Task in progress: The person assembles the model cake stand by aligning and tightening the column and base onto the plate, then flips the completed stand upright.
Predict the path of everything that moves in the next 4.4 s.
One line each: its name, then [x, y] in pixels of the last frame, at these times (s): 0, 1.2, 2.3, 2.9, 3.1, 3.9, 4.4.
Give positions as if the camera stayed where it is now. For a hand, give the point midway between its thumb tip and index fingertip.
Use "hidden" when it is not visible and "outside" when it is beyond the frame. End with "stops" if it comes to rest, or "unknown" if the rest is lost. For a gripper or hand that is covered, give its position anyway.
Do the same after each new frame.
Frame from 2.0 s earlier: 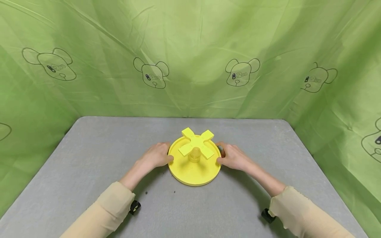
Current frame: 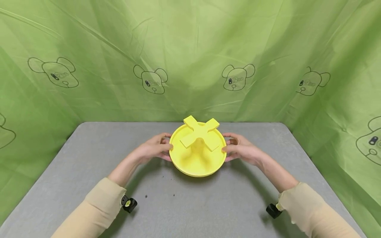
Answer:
yellow model cake stand: [198, 147] [200, 136] [200, 149] [198, 150] [198, 150] [197, 153] [197, 155]
left hand: [172, 144] [171, 128] [171, 140] [170, 146] [171, 146] [167, 152] [168, 154]
right hand: [221, 144] [226, 130] [224, 142] [222, 146] [221, 147] [220, 152] [222, 156]

